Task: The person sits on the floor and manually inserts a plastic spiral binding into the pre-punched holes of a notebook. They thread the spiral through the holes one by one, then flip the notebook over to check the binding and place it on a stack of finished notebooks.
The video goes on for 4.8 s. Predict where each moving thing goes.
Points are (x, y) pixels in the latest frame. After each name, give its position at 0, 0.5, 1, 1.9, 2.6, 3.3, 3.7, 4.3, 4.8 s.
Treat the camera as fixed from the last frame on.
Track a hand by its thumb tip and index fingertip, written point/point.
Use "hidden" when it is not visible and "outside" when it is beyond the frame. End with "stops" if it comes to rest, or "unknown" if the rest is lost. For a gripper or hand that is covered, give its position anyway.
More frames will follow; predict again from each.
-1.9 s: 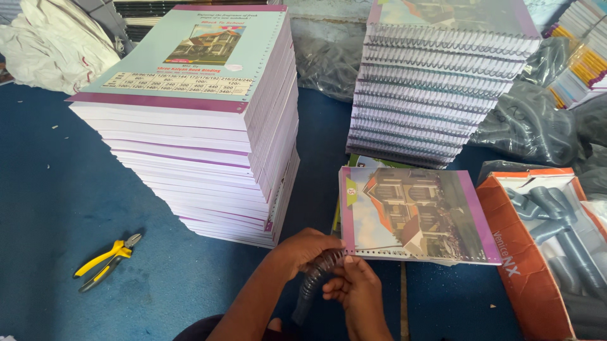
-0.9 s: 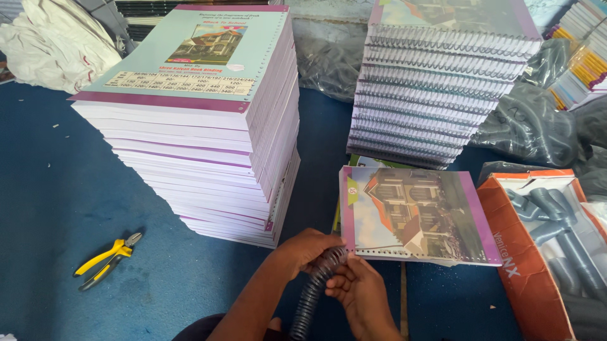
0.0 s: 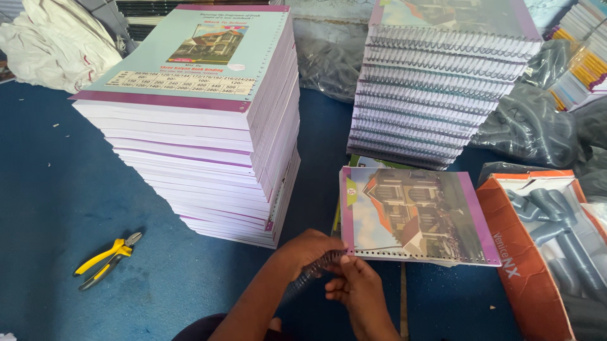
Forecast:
purple-edged notebook with house cover: (415, 214) (415, 214) (416, 216) (416, 217) (419, 219) (444, 190) (446, 195) (453, 194) (442, 189)
dark plastic spiral coil: (307, 276) (304, 282) (346, 283) stops
left hand: (345, 242)/(342, 256) (344, 241)/(345, 249) (345, 238)/(346, 246) (347, 233)/(349, 235) (361, 217)/(359, 227) (369, 209)/(369, 193) (388, 194)/(371, 184) (387, 196)/(378, 189) (390, 196)/(380, 189)
right hand: (346, 256)/(333, 264) (339, 273)/(337, 267) (415, 267)/(413, 267) (482, 237)/(482, 239) (471, 229)/(463, 230) (489, 218)/(490, 202) (497, 220)/(494, 207) (527, 197)/(571, 152) (452, 183)/(447, 118)

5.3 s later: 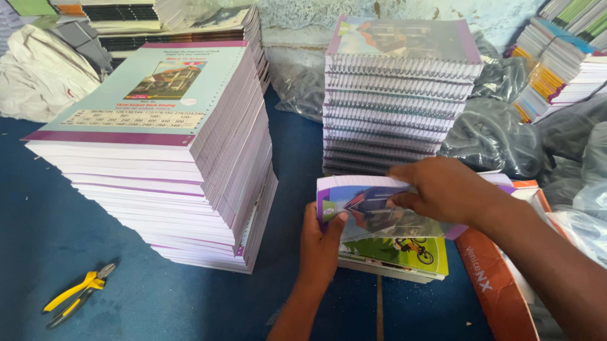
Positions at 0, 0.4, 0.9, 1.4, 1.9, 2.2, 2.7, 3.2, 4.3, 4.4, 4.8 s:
purple-edged notebook with house cover: (389, 208) (416, 174) (431, 178) (421, 191) (418, 195) (420, 194) (417, 194) (415, 199) (365, 257) (365, 258) (361, 269)
left hand: (344, 214)/(336, 208) (349, 206)/(330, 187) (374, 184)/(366, 174) (372, 195)/(362, 185) (369, 197)/(360, 186) (371, 198)/(361, 185) (369, 198)/(359, 187) (367, 200)/(358, 190) (339, 203)/(360, 199) (344, 197)/(366, 192) (349, 192)/(376, 186)
right hand: (389, 203)/(392, 182) (438, 169)/(427, 154) (458, 195)/(448, 187) (445, 205)/(444, 190) (436, 217)/(437, 204) (438, 215)/(437, 205) (435, 216)/(436, 204) (438, 221)/(436, 207) (409, 316)/(409, 303) (399, 323)/(397, 307) (389, 332)/(379, 302)

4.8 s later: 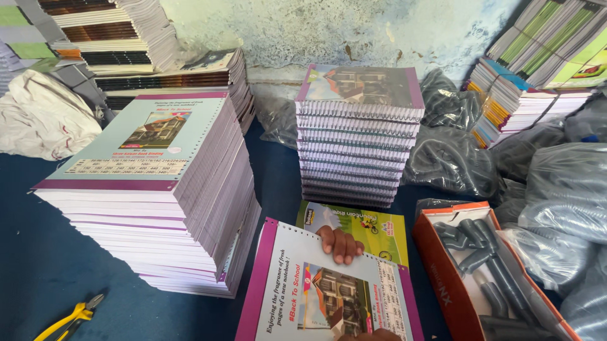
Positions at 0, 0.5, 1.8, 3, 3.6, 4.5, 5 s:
purple-edged notebook with house cover: (330, 292) (320, 290) (364, 272) (358, 283) stops
left hand: (317, 221)/(341, 215) (311, 226)/(338, 221) (289, 232)/(326, 242) (307, 260)/(311, 260) stops
right hand: outside/(347, 322) (404, 291)/(427, 267) (425, 269)/(420, 250) (402, 267)/(397, 275) (405, 270)/(399, 275) (405, 267)/(397, 276) (404, 273)/(395, 276)

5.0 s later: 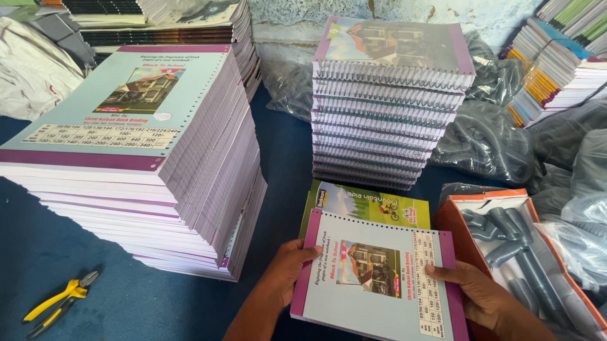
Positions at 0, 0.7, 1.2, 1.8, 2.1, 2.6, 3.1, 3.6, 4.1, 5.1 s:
purple-edged notebook with house cover: (377, 275) (398, 223) (397, 209) (389, 207) (378, 223) (372, 232) (371, 233) (370, 238) (369, 238) (381, 203)
left hand: (319, 249)/(320, 247) (320, 222)/(321, 205) (312, 205)/(317, 188) (312, 206)/(315, 191) (309, 223)/(313, 208) (304, 238)/(313, 225) (304, 237)/(310, 231) (307, 241)/(314, 231) (305, 243)/(305, 228) (308, 221)/(309, 201)
right hand: (429, 268)/(416, 269) (455, 238)/(448, 221) (443, 226)/(443, 207) (440, 229)/(436, 209) (431, 245)/(426, 234) (422, 262)/(416, 246) (418, 273)/(413, 246) (439, 270)/(435, 236) (437, 264)/(432, 264) (433, 231)/(429, 216)

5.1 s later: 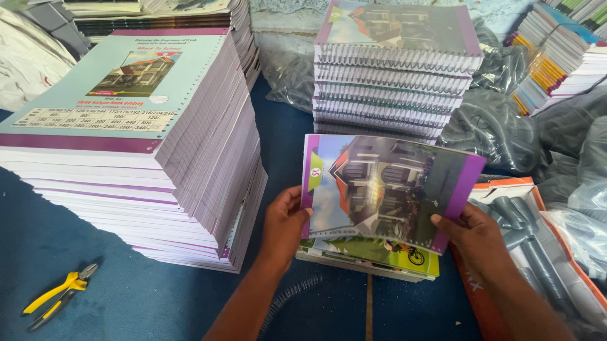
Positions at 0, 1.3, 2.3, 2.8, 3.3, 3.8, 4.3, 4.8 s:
purple-edged notebook with house cover: (384, 192) (379, 205) (370, 220) (370, 221) (371, 223) stops
left hand: (309, 211)/(311, 191) (312, 221)/(317, 209) (304, 232)/(305, 223) (312, 228)/(314, 225) (271, 249)/(270, 244) (291, 281)/(271, 238) (308, 277)/(287, 241) (313, 278)/(294, 240)
right hand: (437, 220)/(432, 206) (435, 225)/(429, 213) (423, 236)/(440, 219) (424, 234)/(435, 220) (462, 256)/(475, 252) (447, 288)/(458, 258) (455, 271)/(449, 257) (461, 270)/(451, 257)

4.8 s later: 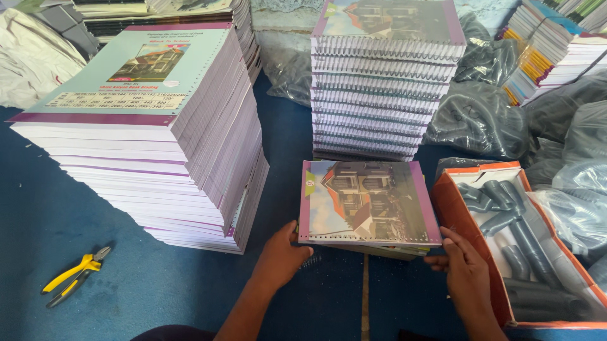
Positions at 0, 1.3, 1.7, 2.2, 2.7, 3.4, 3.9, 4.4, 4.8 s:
dark plastic spiral coil: (309, 261) (309, 261) (309, 261) (309, 261) (320, 282) (238, 282) (200, 258) (192, 254) (191, 249)
left hand: (311, 250)/(293, 218) (314, 252)/(308, 224) (314, 252)/(307, 221) (306, 273)/(291, 249) (313, 287)/(303, 262) (292, 279)/(290, 258) (287, 254)/(282, 248) (282, 235)/(278, 255) (280, 227)/(275, 254)
right hand: (448, 240)/(440, 230) (442, 237)/(436, 233) (441, 237)/(436, 234) (448, 238)/(443, 254) (447, 242)/(453, 252) (420, 246)/(425, 247) (311, 260)/(312, 254) (294, 248)/(291, 248) (294, 245)/(289, 249)

